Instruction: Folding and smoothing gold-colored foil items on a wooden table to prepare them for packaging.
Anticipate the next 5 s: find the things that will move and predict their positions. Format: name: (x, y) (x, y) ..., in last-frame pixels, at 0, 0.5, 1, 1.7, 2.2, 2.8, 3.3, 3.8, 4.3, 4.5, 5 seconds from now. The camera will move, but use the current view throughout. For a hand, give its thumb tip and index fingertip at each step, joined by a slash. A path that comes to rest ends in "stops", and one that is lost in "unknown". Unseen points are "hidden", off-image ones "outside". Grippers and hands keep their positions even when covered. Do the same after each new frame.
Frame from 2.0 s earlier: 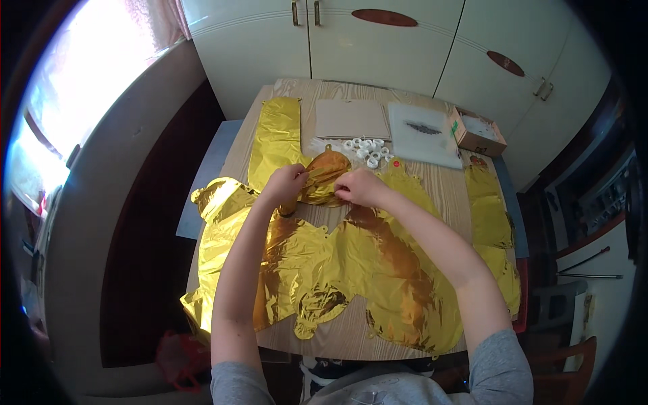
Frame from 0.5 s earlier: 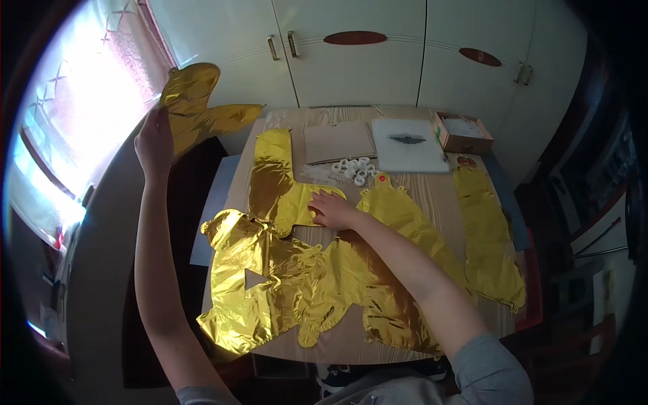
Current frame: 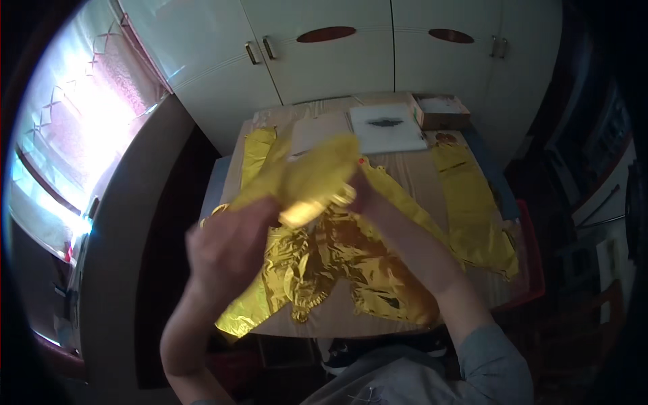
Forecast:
small gold foil letter balloon: (304, 177) (392, 255) (383, 256) (388, 256) (389, 259) (388, 261) (388, 261) (387, 263) stops
left hand: (263, 215)/(270, 204) (419, 321)/(424, 308) (422, 330)/(426, 316) (377, 253)/(372, 222) (378, 255)/(378, 226) (378, 255)/(372, 220) stops
right hand: (343, 142)/(316, 160) (376, 218)/(374, 206) (383, 209)/(389, 198) (398, 213)/(398, 196) (411, 227)/(415, 211) (420, 206)/(423, 198) (415, 218)/(405, 217) (401, 239)/(397, 220) (396, 249)/(390, 215) (397, 250)/(388, 214) (398, 253)/(390, 201)

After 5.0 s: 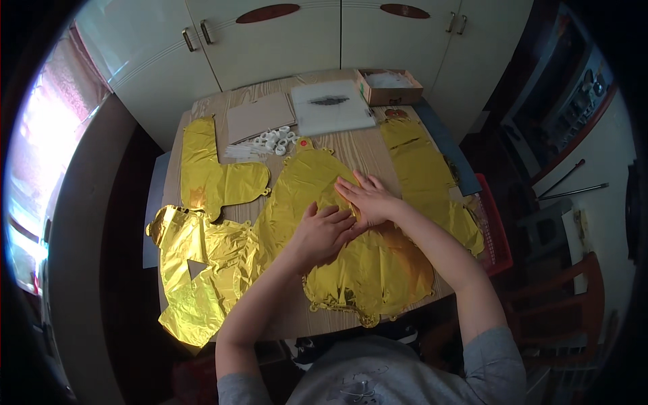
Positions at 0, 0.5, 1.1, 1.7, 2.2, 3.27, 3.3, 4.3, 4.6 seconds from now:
small gold foil letter balloon: (342, 255) (340, 257) (341, 257) (343, 260) (346, 261) (338, 265) (336, 265) (339, 271) (339, 272)
left hand: (349, 233)/(351, 220) (342, 225)/(349, 203) unknown
right hand: (351, 239)/(338, 183) (354, 242)/(342, 177) (382, 260)/(382, 231) (409, 285)/(423, 252) (423, 277)/(430, 275) (318, 295)/(324, 290) (322, 295)/(326, 290) (373, 287)/(366, 265) (371, 290)/(366, 257)

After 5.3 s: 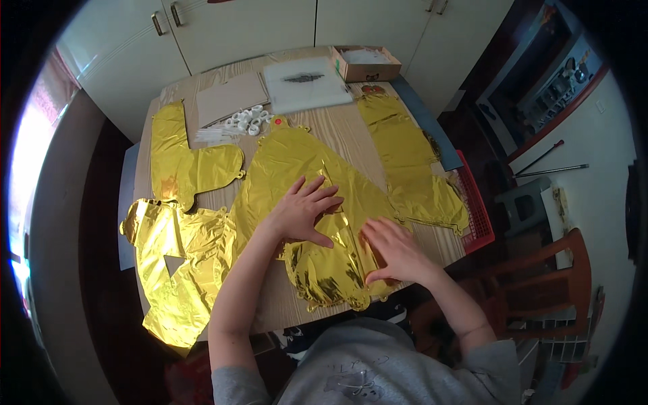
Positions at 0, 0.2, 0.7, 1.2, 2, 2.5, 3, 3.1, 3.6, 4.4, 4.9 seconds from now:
small gold foil letter balloon: (324, 255) (323, 257) (324, 256) (325, 259) (325, 262) (326, 264) (326, 266) (327, 266) (324, 263) (329, 274) (327, 277)
large gold foil letter balloon with red dot: (292, 167) (292, 167) (292, 167) (292, 167) (292, 167) (292, 167) (292, 167) (292, 167) (294, 173) (300, 185) (306, 189)
left hand: (329, 245)/(339, 198) (330, 245)/(339, 198) (330, 246)/(338, 198) (331, 246)/(339, 198) (341, 253)/(340, 194) stops
right hand: (368, 280)/(366, 229) (383, 265)/(392, 234) (365, 278)/(381, 275) (367, 265)/(362, 248) (364, 283)/(349, 235) (362, 284)/(350, 242) (375, 305)/(363, 284) (377, 314)/(365, 294) (341, 236)/(342, 197) (353, 257)/(352, 216) (402, 246)/(421, 237)

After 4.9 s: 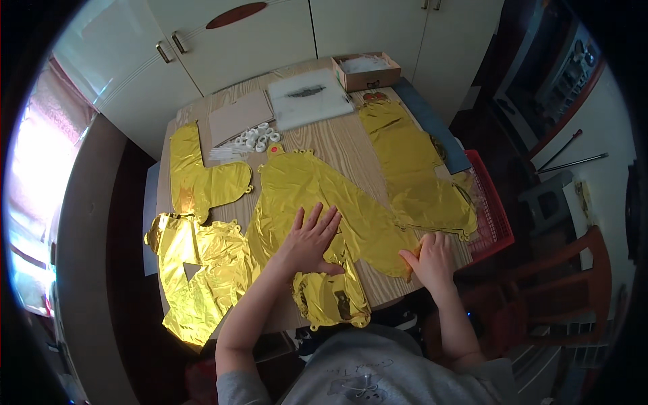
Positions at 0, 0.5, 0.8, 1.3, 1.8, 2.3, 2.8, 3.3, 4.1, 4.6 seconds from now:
large gold foil letter balloon with red dot: (304, 200) (304, 203) (309, 223) (307, 226) (308, 232) stops
right hand: (407, 252)/(426, 243) (387, 253)/(395, 251) (333, 287)/(334, 285) (304, 303)/(303, 296) (361, 249)/(349, 236) (357, 255)/(344, 241) (357, 256)/(345, 242) stops

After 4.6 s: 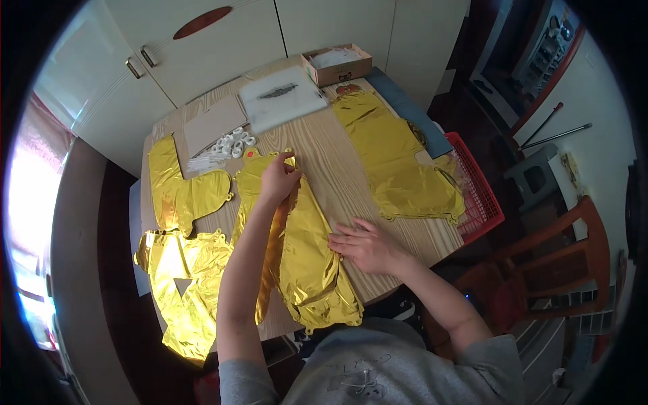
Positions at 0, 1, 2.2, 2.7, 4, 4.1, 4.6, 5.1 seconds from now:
left hand: (299, 173)/(291, 155) (312, 224)/(307, 200) (318, 218)/(298, 162) unknown
right hand: (345, 253)/(333, 245) (345, 252)/(332, 246) (351, 261)/(339, 256) (352, 248)/(342, 238) (333, 292)/(325, 278) (333, 291)/(325, 278) unknown

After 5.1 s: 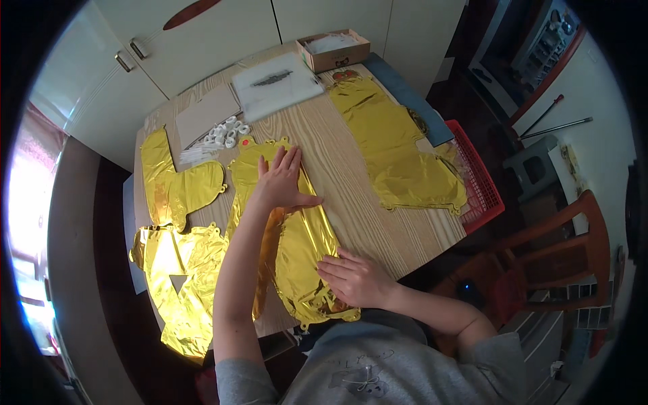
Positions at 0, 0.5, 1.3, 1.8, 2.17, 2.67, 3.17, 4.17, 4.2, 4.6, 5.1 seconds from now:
right hand: (333, 285)/(324, 271) (339, 254)/(331, 243) (328, 169)/(307, 174) (335, 191)/(319, 198) (349, 212)/(329, 223) (364, 240)/(345, 250) (365, 246)/(345, 250) (317, 246)/(305, 211) (317, 246)/(306, 211) (331, 277)/(316, 249) (337, 277)/(324, 251)

